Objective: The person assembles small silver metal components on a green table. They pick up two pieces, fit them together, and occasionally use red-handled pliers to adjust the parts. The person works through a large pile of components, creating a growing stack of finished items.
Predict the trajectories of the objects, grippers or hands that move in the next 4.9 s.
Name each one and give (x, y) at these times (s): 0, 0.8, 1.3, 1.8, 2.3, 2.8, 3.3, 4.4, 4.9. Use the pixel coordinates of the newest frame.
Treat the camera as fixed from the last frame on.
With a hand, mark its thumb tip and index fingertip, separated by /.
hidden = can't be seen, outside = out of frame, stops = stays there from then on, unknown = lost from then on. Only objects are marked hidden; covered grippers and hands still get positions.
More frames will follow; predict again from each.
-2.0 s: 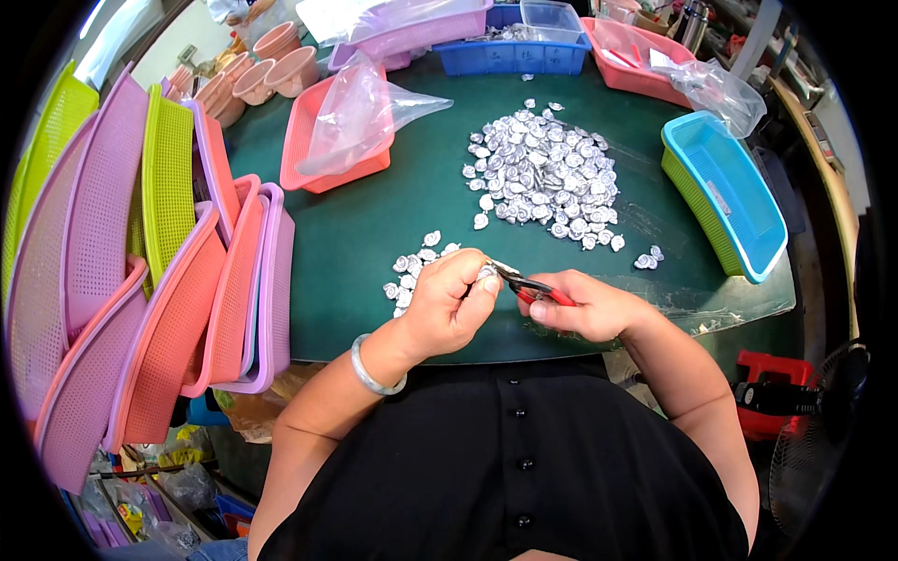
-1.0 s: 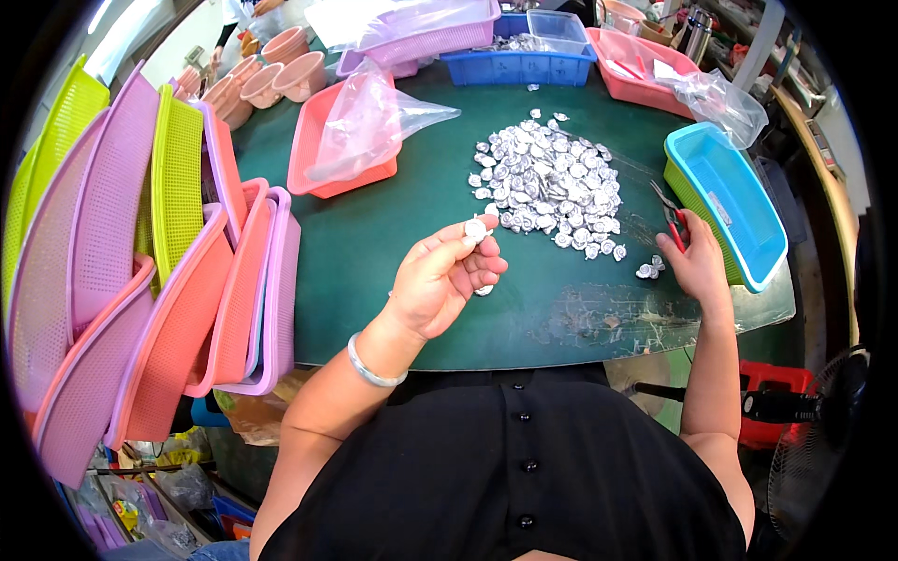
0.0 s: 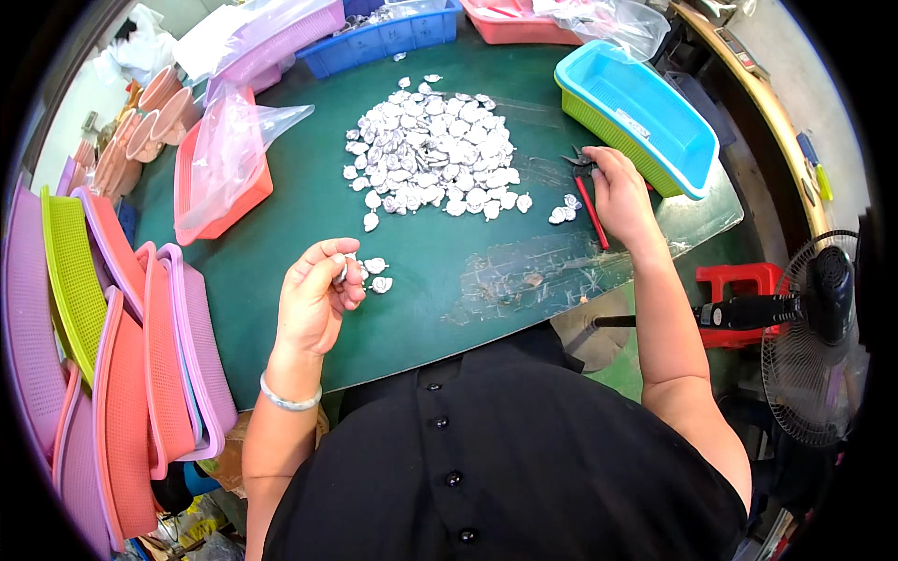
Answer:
small silver metal piece: (341, 269) (354, 306) hidden hidden hidden hidden hidden hidden hidden
small silver metal piece: (523, 203) (524, 203) (496, 227) (432, 257) (418, 250) (415, 247) (405, 248) (436, 244) (412, 250)
left hand: (336, 253)/(352, 248) (360, 310)/(361, 294) (391, 282)/(393, 271) (421, 261)/(430, 262) (404, 253)/(418, 258) (399, 252)/(414, 255) (393, 245)/(411, 238) (406, 253)/(416, 249) (398, 244)/(406, 254)
right hand: (594, 172)/(588, 152) (541, 215)/(527, 176) (511, 235)/(498, 200) (447, 259)/(431, 226) (435, 248)/(422, 217) (431, 245)/(418, 208) (432, 250)/(411, 200) (453, 247)/(433, 204) (434, 242)/(420, 208)

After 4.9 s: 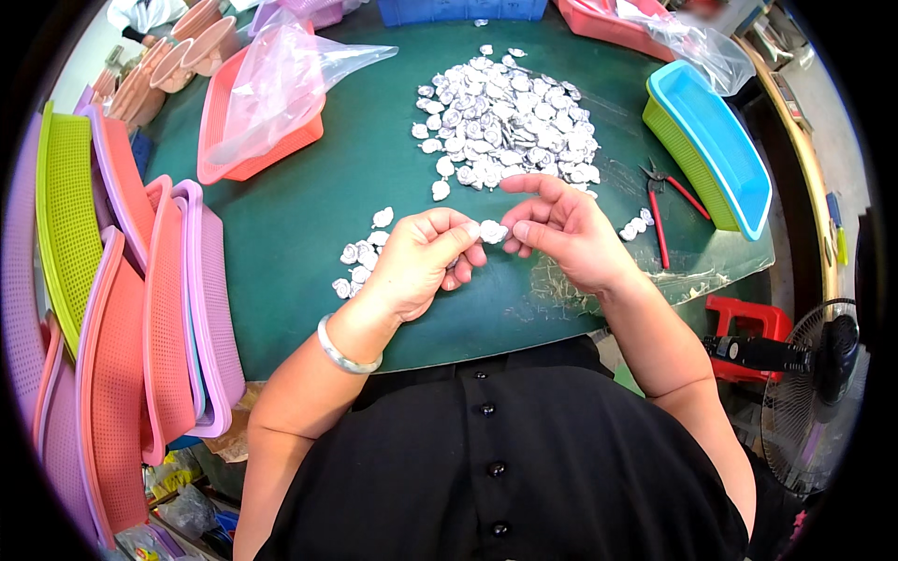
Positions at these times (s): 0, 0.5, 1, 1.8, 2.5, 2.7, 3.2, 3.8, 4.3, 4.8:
small silver metal piece: hidden hidden hidden (508, 219) (488, 234) (489, 232) (493, 236) (452, 262) hidden hidden
small silver metal piece: hidden hidden hidden hidden hidden hidden (526, 200) (523, 227) (495, 238) (493, 233)
left hand: (474, 222)/(479, 234) (474, 230)/(483, 225) (467, 234)/(476, 228) (456, 242)/(465, 238) (470, 234)/(474, 244) (469, 235)/(473, 246) (474, 237)/(475, 243) (467, 263)/(458, 259) (482, 248)/(480, 243) (477, 242)/(480, 230)
right hand: (516, 228)/(502, 187) (511, 237)/(499, 187) (534, 214)/(509, 173) (526, 225)/(501, 183) (508, 231)/(490, 184) (508, 231)/(492, 180) (543, 215)/(525, 178) (532, 235)/(516, 193) (514, 230)/(501, 192) (512, 227)/(502, 184)

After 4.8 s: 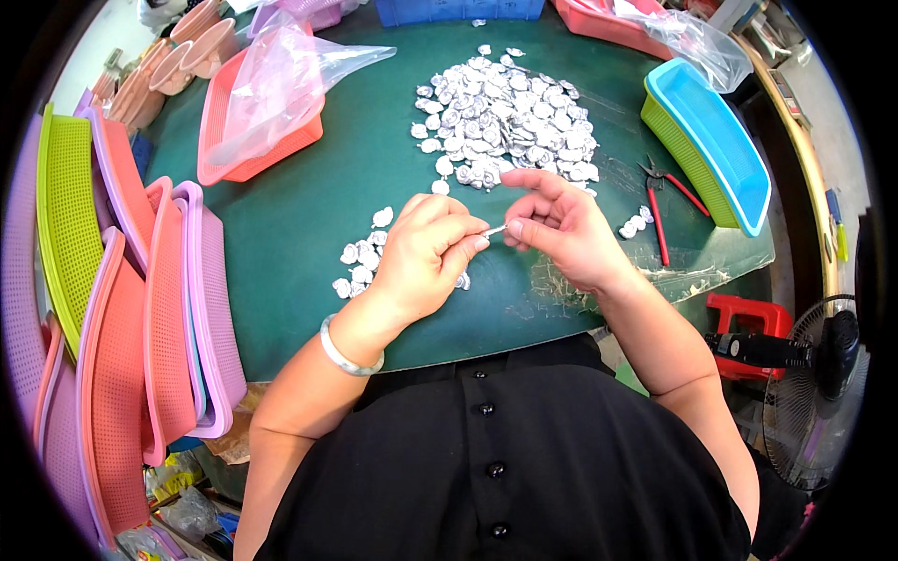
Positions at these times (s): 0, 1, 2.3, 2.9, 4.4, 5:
small silver metal piece: (492, 231) (456, 260) hidden hidden hidden hidden
small silver metal piece: hidden hidden (478, 220) (481, 219) (469, 218) (598, 228)
left hand: (476, 241)/(479, 229) (474, 256)/(462, 253) (460, 222)/(460, 225) (480, 232)/(482, 216) (472, 226)/(473, 211) (584, 226)/(584, 212)
right hand: (511, 226)/(500, 183) (505, 192)/(482, 157) (499, 225)/(484, 173) (493, 223)/(482, 181) (660, 224)/(676, 182) (655, 222)/(675, 192)

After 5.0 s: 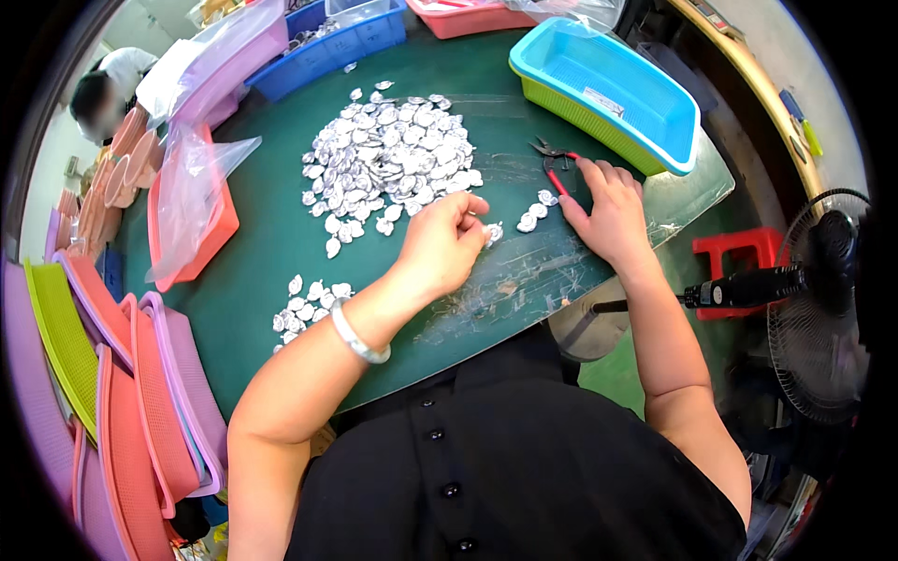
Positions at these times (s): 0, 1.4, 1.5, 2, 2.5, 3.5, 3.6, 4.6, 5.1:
small silver metal piece: (492, 233) (517, 204) stops
small silver metal piece: hidden hidden hidden (433, 222) (373, 259) (356, 257) (356, 257) (357, 261) (370, 264)
left hand: (483, 233)/(482, 219) (340, 246)/(345, 236) (344, 255)/(350, 244) (360, 301)/(378, 294) (369, 269)/(376, 268) (340, 257)/(352, 265) (340, 258)/(352, 266) (349, 266)/(355, 270) (355, 269)/(363, 269)
right hand: (570, 200)/(583, 161) (561, 200)/(567, 162) (538, 210)/(531, 173) (450, 222)/(418, 196) (394, 256)/(351, 234) (368, 255)/(358, 215) (368, 255)/(358, 215) (381, 257)/(350, 208) (405, 219)/(372, 190)

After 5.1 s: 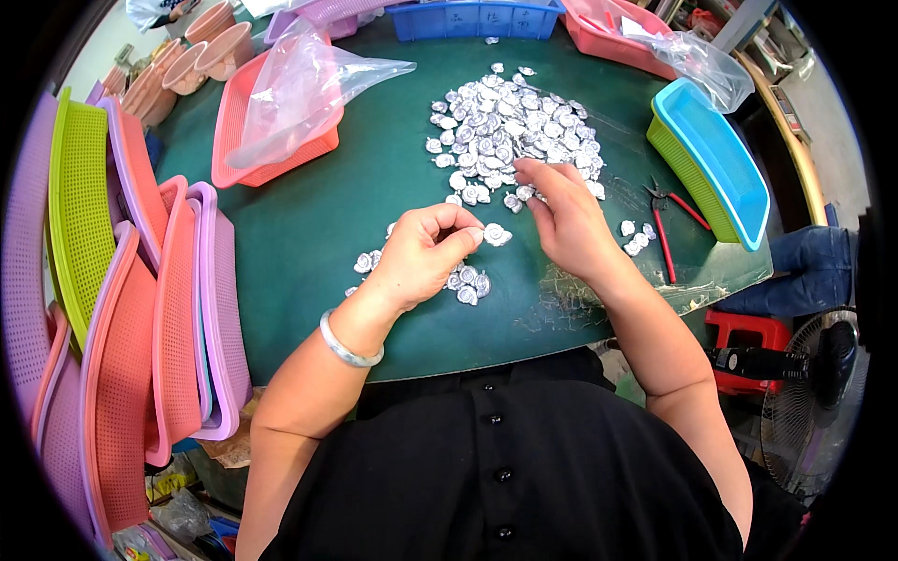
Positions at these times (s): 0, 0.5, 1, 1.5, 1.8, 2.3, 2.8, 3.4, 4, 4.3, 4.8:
small silver metal piece: (495, 234) (492, 235) (490, 234) (490, 229) (490, 229) (489, 228) (492, 250) (490, 263) hidden hidden hidden
small silver metal piece: (514, 202) (515, 210) (515, 212) (497, 248) (493, 249) (494, 247) (526, 202) (510, 229) (494, 255) (495, 254) (495, 236)
left hand: (476, 234)/(482, 236) (474, 231)/(481, 235) (473, 228)/(479, 234) (469, 226)/(476, 230) (470, 227)/(480, 220) (481, 244)/(491, 207) (480, 255)/(480, 255) (483, 252)/(482, 239) (487, 241)/(483, 235) (488, 240)/(490, 231) (482, 234)/(487, 228)
right hand: (536, 204)/(520, 165) (529, 222)/(510, 187) (525, 221)/(509, 188) (506, 240)/(490, 200) (507, 236)/(491, 200) (505, 235)/(490, 198) (537, 216)/(530, 171) (534, 216)/(521, 174) (500, 243)/(493, 188) (504, 235)/(497, 189) (511, 238)/(504, 194)

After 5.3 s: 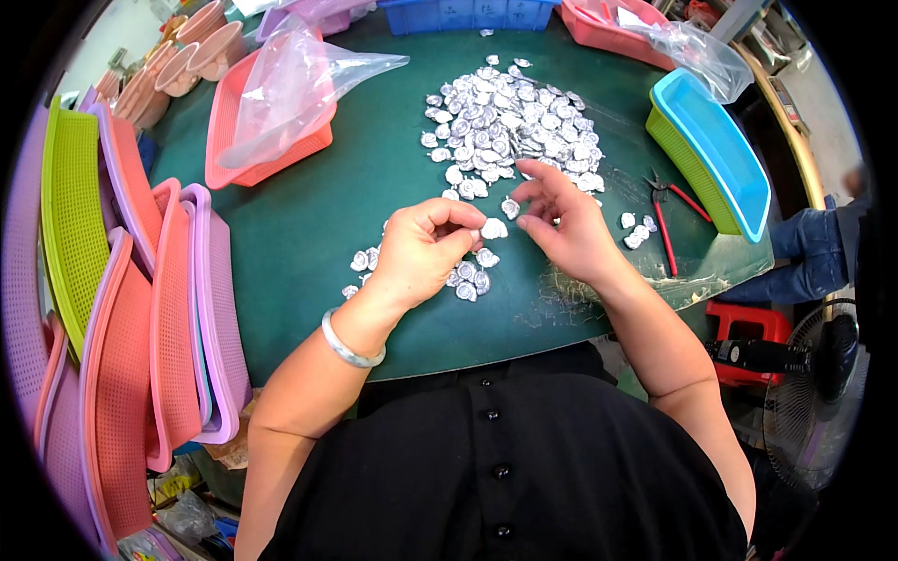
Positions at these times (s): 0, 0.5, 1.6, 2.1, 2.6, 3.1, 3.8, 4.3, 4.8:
small silver metal piece: (492, 229) (490, 263) hidden hidden hidden hidden hidden hidden hidden
small silver metal piece: (509, 208) (510, 208) (495, 235) hidden hidden hidden hidden hidden hidden
small silver metal piece: hidden hidden hidden hidden (495, 190) (471, 209) (486, 240) (487, 242) (479, 225)
left hand: (473, 235)/(480, 224) (470, 256)/(483, 250) (475, 239)/(475, 234) (468, 255)/(458, 254) (464, 233)/(459, 231) (466, 214)/(472, 217) (452, 219)/(459, 214) (455, 236)/(460, 227) (460, 232)/(460, 230)
right hand: (523, 226)/(520, 168) (521, 219)/(516, 174) (527, 207)/(503, 160) (513, 204)/(494, 163) (506, 196)/(484, 153) (490, 218)/(466, 175) (500, 225)/(469, 189) (503, 240)/(465, 196) (502, 223)/(472, 160)

